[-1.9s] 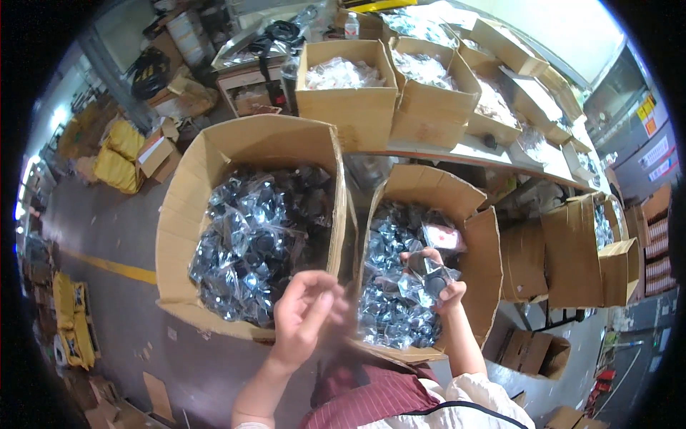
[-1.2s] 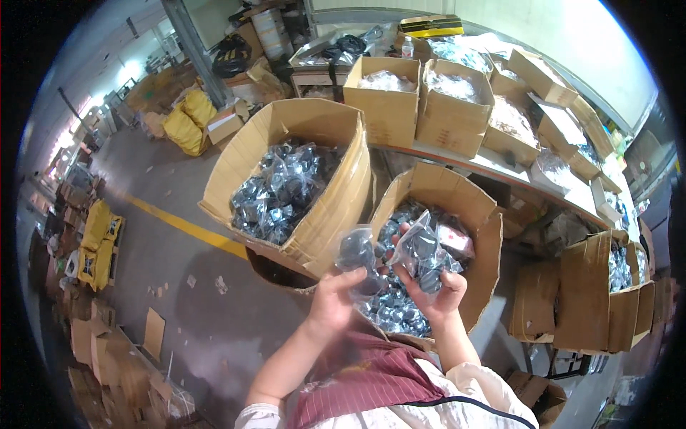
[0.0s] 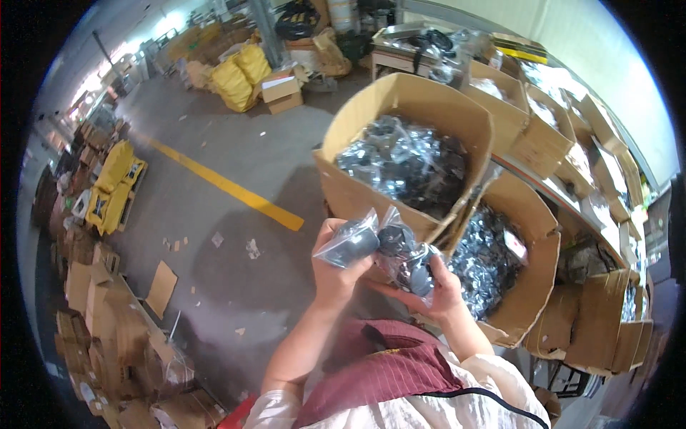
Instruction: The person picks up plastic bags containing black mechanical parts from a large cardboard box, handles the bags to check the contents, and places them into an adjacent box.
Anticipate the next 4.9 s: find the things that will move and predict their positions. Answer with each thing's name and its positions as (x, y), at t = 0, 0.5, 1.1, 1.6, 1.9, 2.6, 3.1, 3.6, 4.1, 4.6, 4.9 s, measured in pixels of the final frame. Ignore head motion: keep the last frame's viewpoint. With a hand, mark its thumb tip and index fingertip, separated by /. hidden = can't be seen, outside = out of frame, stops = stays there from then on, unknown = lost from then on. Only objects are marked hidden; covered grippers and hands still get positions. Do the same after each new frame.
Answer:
clear plastic bag of black round parts: (348, 242) (295, 234) (310, 160) (355, 129) (359, 129) (381, 125) (380, 116) (387, 122) hidden hidden hidden
clear plastic bag of black round parts: (407, 255) (360, 227) (367, 168) (400, 151) (430, 121) (396, 133) (398, 126) (393, 121) hidden hidden hidden
left hand: (372, 254)/(353, 229) (320, 236)/(299, 216) (338, 163)/(317, 147) (375, 142)/(367, 121) (359, 119)/(369, 117) (373, 119)/(398, 119) (377, 113)/(407, 115) (306, 136)/(320, 129) (263, 141)/(269, 138) (248, 169)/(247, 170) (257, 147)/(256, 150)
right hand: (440, 253)/(394, 242) (388, 216)/(343, 214) (388, 175)/(363, 181) (409, 170)/(394, 164) (428, 143)/(429, 129) (402, 158)/(401, 144) (409, 157)/(411, 139) (408, 114)/(406, 104) (397, 169)/(413, 149) (449, 169)/(459, 170) (364, 102)/(371, 102)

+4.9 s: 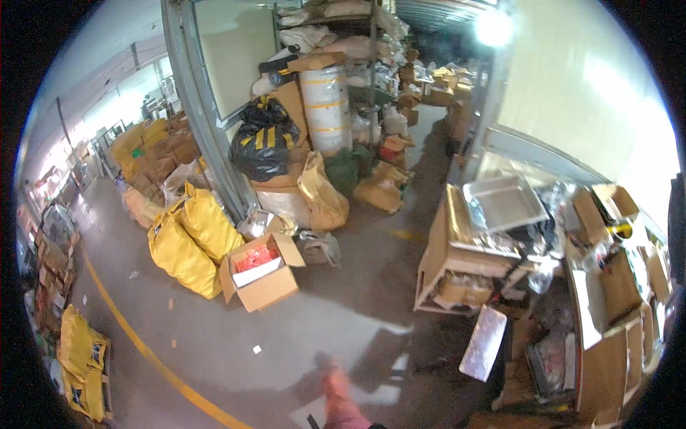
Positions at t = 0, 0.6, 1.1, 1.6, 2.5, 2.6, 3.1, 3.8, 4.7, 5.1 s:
left hand: outside (332, 205)/(330, 208) (353, 194)/(348, 198) (386, 142)/(382, 144) (401, 123)/(398, 125) (402, 116)/(399, 118) (413, 105)/(410, 107) (411, 90)/(409, 91) (428, 88)/(427, 90) (447, 85)/(447, 86)
right hand: (468, 391)/(473, 381) (407, 242)/(408, 242) (411, 162)/(411, 164) (433, 148)/(435, 152) (444, 125)/(445, 129) (446, 127)/(447, 131) (450, 90)/(449, 89) (444, 110)/(445, 113) (454, 100)/(455, 102) (459, 102)/(458, 103)

